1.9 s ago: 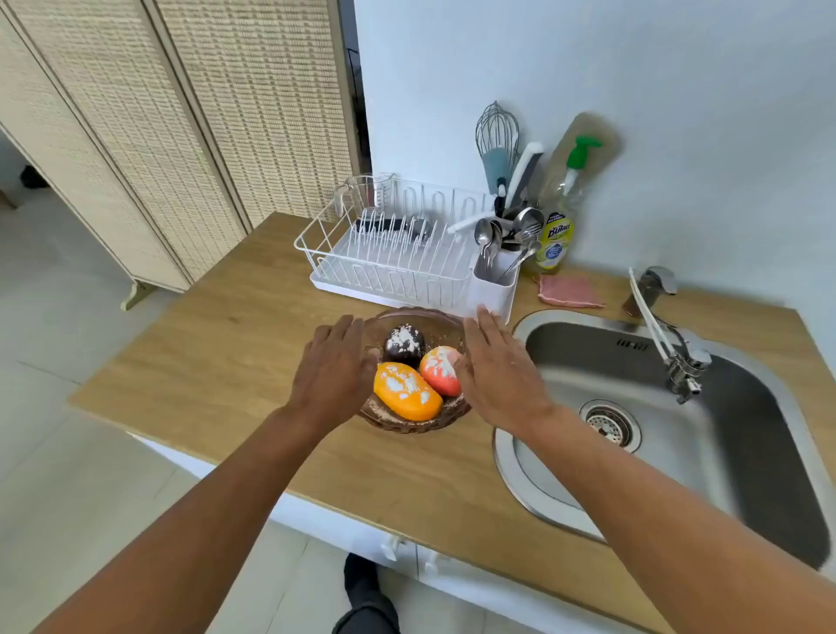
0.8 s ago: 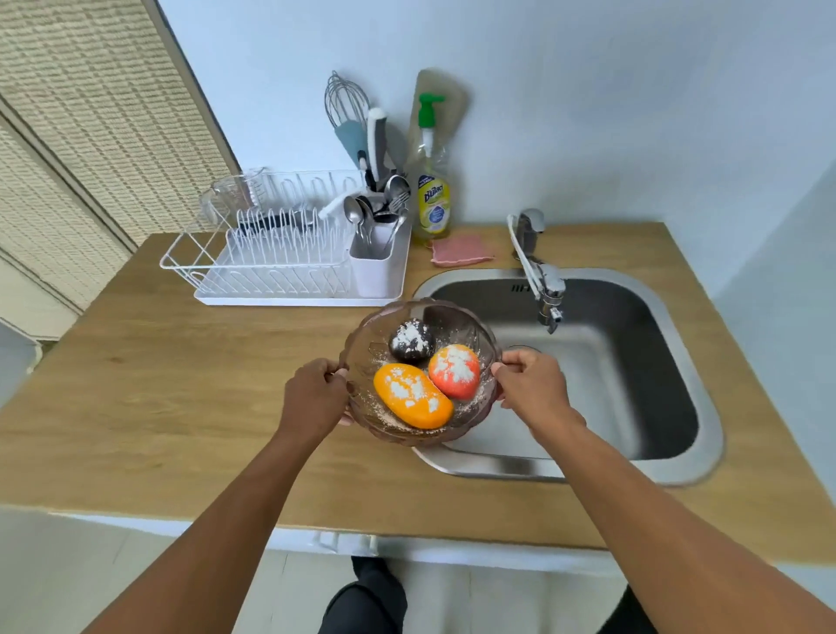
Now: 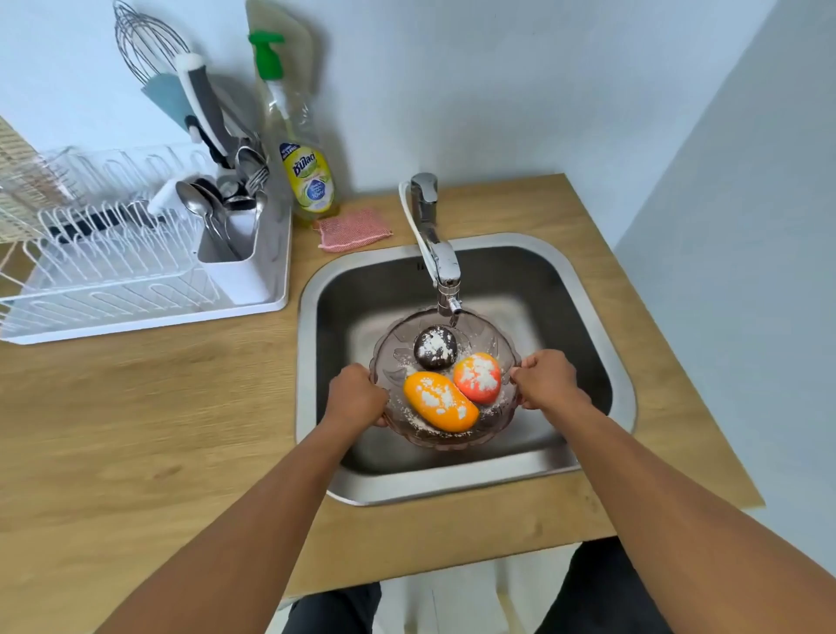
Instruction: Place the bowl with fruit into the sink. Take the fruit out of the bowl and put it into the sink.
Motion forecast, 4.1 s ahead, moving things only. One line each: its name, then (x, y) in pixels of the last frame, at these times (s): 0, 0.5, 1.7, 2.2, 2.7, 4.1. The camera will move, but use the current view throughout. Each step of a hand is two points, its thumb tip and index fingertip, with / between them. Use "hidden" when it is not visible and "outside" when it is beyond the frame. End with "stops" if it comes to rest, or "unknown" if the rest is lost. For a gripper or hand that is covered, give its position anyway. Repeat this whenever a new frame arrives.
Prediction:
brown glass bowl: (445, 379) (440, 386) (445, 385) (445, 385) (445, 385) (433, 394)
yellow-orange mango: (440, 401) (437, 408) (440, 412) (460, 363) (499, 296) (499, 317)
red-yellow apple: (478, 376) (471, 385) (487, 356) (519, 331) (520, 346) (517, 354)
dark round fruit: (436, 348) (432, 355) (441, 340) (441, 340) (441, 340) (418, 310)
left hand: (373, 400)/(379, 401) (375, 405)/(379, 404) (429, 433)/(429, 390) (457, 390)/(439, 356) (503, 320)/(483, 299) (430, 334)/(407, 300)
right hand: (516, 374)/(517, 383) (509, 388)/(511, 396) (484, 390)/(501, 342) (508, 361)/(538, 324) (514, 380)/(536, 349) (498, 419)/(501, 428)

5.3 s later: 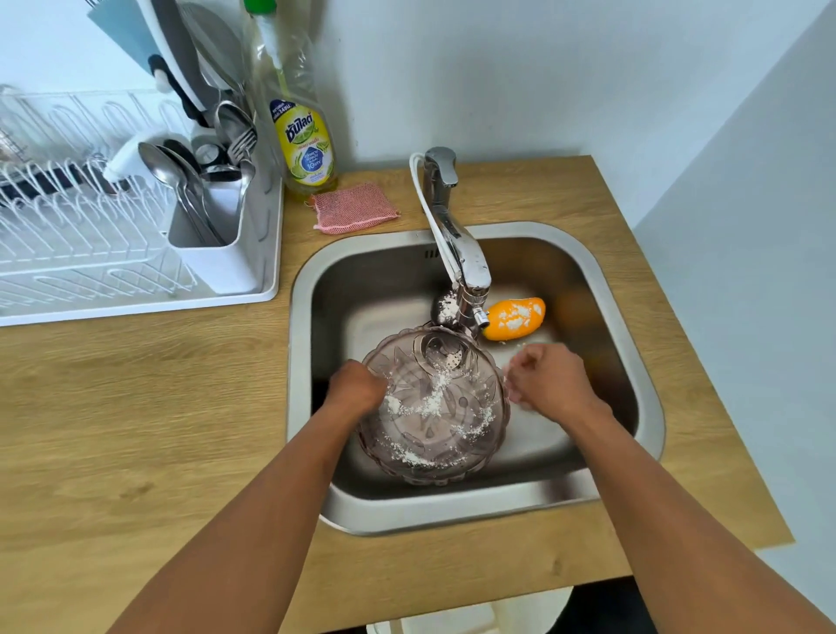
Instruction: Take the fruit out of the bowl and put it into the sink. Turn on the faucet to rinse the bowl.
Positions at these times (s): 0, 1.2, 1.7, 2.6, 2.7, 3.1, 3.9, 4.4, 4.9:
brown glass bowl: (432, 405) (441, 383) (442, 385) (441, 375) (438, 373) (446, 362) (461, 355) (448, 341) (417, 349)
left hand: (383, 381)/(373, 391) (361, 367)/(370, 372) (363, 368)/(369, 376) (374, 369)/(354, 310) (406, 370)/(391, 314) (475, 415)/(487, 381) (409, 396)/(407, 375) (485, 404)/(511, 379) (471, 358)/(471, 312)
right hand: (513, 371)/(511, 381) (454, 180)/(445, 189) (451, 164)/(444, 172) (513, 385)/(508, 399) (510, 387)/(506, 403) (522, 383)/(512, 396) (526, 386)/(517, 386) (513, 385)/(504, 379) (496, 391)/(490, 386)

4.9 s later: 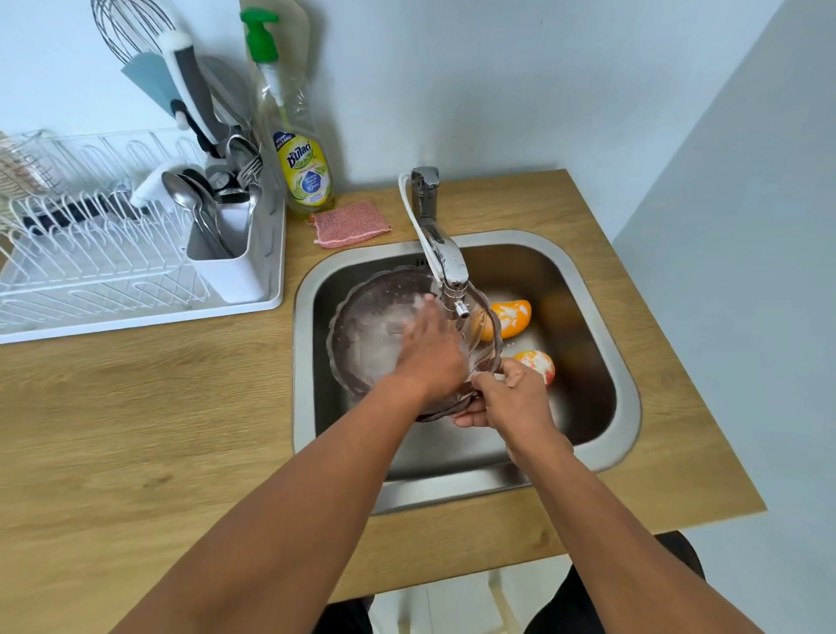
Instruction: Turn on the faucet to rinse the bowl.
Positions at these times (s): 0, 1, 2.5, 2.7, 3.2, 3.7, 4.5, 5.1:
brown glass bowl: (408, 342) (436, 346) (388, 375) (384, 364) (419, 379) (430, 367) (428, 347) (424, 355)
left hand: (460, 354)/(459, 312) (467, 398)/(504, 366) (328, 366)/(346, 358) (312, 364)/(331, 348) (345, 398)/(355, 380) (367, 398)/(370, 372) (478, 389)/(487, 341) (358, 360)/(336, 300)
right hand: (482, 381)/(477, 376) (498, 383)/(490, 383) (358, 353)/(363, 347) (363, 424)/(373, 429) (350, 355)/(351, 358) (497, 357)/(498, 334) (491, 375)/(486, 368) (487, 383)/(483, 372)

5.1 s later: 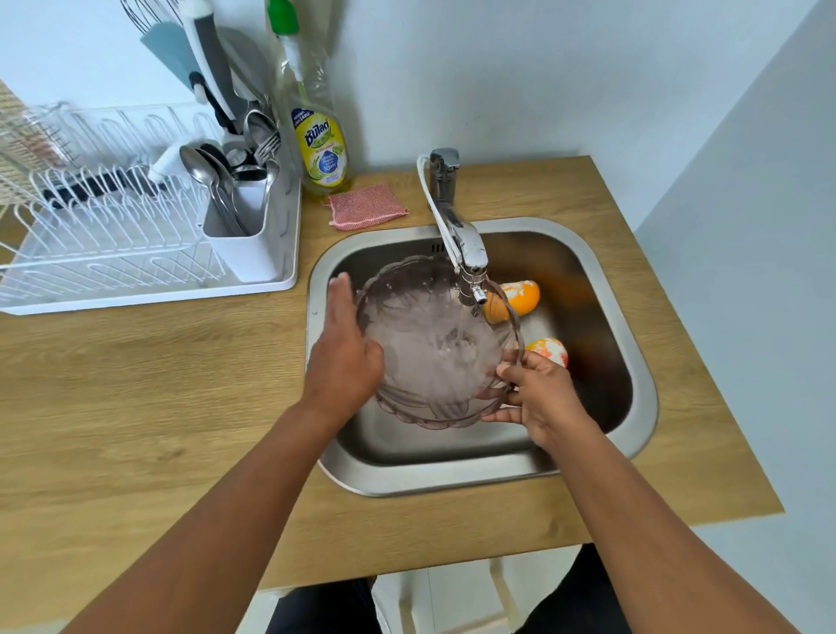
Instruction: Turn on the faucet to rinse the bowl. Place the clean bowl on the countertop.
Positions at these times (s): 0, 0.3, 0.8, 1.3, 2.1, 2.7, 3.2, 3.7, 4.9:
brown glass bowl: (438, 341) (402, 339) (366, 320) (336, 284) (350, 155) (369, 164) (266, 288) (207, 397) (167, 417)
left hand: (372, 344)/(351, 282) (338, 344)/(347, 325) (321, 351)/(298, 296) (264, 370)/(238, 312) (242, 270)/(236, 237) (249, 270)/(245, 238) (151, 363)/(170, 354) (80, 456)/(109, 455) (411, 356)/(421, 355)
right hand: (500, 372)/(496, 361) (457, 366)/(455, 356) (411, 333)/(404, 327) (403, 272)/(396, 270) (493, 178)/(492, 161) (504, 198)/(506, 182) (381, 281)/(365, 274) (296, 380)/(297, 379) (492, 358)/(506, 339)

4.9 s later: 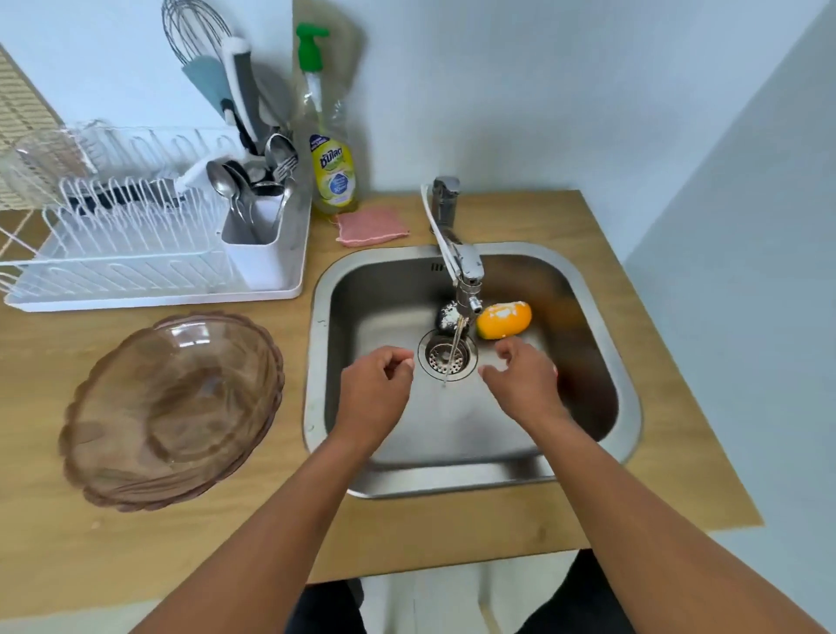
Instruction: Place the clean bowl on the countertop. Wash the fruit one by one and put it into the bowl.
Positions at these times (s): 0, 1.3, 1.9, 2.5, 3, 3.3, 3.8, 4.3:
red-yellow apple: hidden (455, 346) (456, 354) (456, 340) (490, 333) (474, 344) (444, 327) (465, 340)
left hand: (412, 362)/(422, 362) (444, 338)/(449, 334) (443, 327)/(455, 322) (437, 313)/(448, 318) (477, 309)/(477, 321) (449, 309)/(462, 329) (415, 315)/(440, 327) (452, 303)/(469, 322)
right hand: (488, 369)/(502, 352) (439, 360)/(461, 326) (460, 321)/(461, 323) (443, 318)/(448, 317) (491, 310)/(475, 317) (497, 312)/(479, 322) (445, 295)/(443, 304) (475, 311)/(458, 318)

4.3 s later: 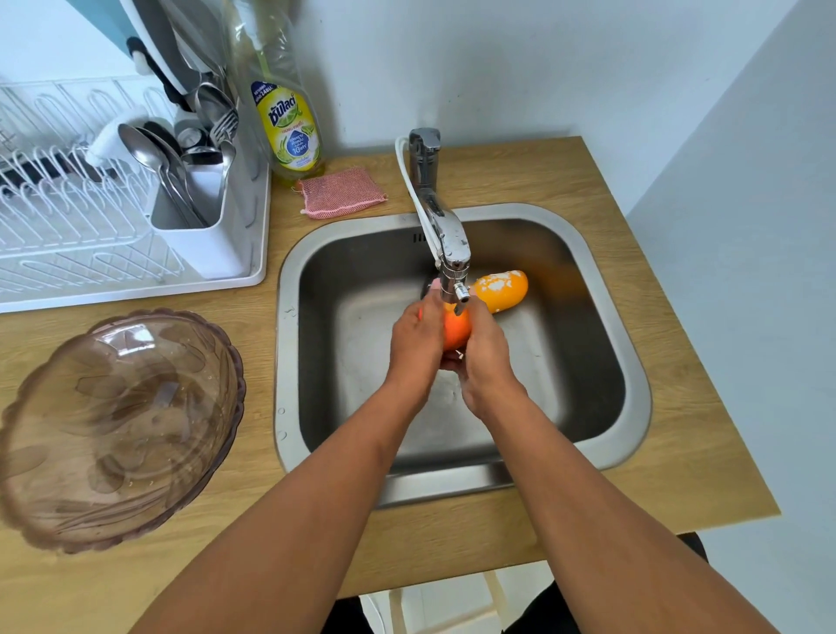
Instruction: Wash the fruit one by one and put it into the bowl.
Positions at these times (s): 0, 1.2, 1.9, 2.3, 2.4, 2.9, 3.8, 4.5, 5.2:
red-yellow apple: (451, 324) (442, 329) (431, 329) (447, 332) (448, 332) (445, 339) (447, 336) (419, 338) (290, 333)
dark round fruit: (434, 285) (434, 285) (434, 285) (434, 285) (434, 285) (434, 285) (434, 285) (430, 294) (483, 306)
left hand: (434, 285)/(455, 304) (424, 297)/(438, 326) (391, 303)/(418, 321) (429, 301)/(444, 317) (426, 304)/(444, 319) (428, 319)/(443, 331) (442, 310)/(440, 320) (401, 311)/(407, 328) (295, 339)/(265, 316)
right hand: (460, 293)/(442, 301) (456, 301)/(443, 309) (449, 295)/(430, 306) (473, 296)/(451, 310) (467, 291)/(448, 309) (460, 302)/(447, 311) (470, 315)/(453, 326) (444, 310)/(435, 275) (468, 329)/(486, 278)

